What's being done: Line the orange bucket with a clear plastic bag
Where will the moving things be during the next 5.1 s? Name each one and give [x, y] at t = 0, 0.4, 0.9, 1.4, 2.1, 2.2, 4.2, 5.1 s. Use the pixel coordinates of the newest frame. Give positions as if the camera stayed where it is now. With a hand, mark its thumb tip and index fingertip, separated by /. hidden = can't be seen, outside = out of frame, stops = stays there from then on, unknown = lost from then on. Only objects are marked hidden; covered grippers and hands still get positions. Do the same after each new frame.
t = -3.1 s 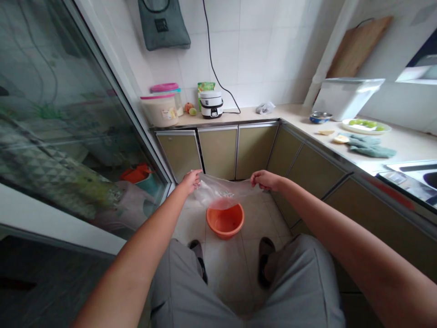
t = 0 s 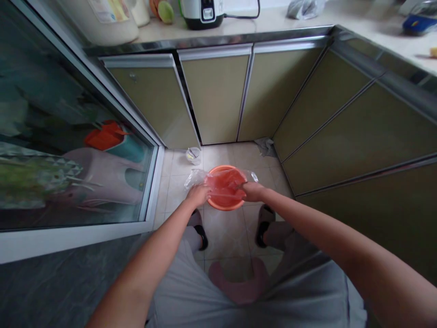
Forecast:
left hand: [209, 197]/[212, 194] [206, 197]/[208, 196] [204, 207]/[206, 208] [203, 207]/[205, 208] [207, 197]/[211, 180] [207, 197]/[210, 180] [204, 196]/[205, 195] [203, 208]/[203, 211]
right hand: [243, 198]/[236, 191] [250, 199]/[246, 200] [253, 208]/[249, 210] unknown

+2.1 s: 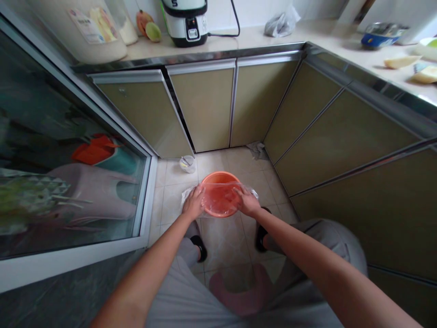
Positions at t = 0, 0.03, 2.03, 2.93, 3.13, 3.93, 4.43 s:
left hand: [203, 205]/[205, 188] [202, 205]/[205, 187] [200, 204]/[201, 203] [199, 217]/[200, 220] [199, 220]/[200, 223] [206, 212]/[207, 213] [210, 218]/[213, 212]

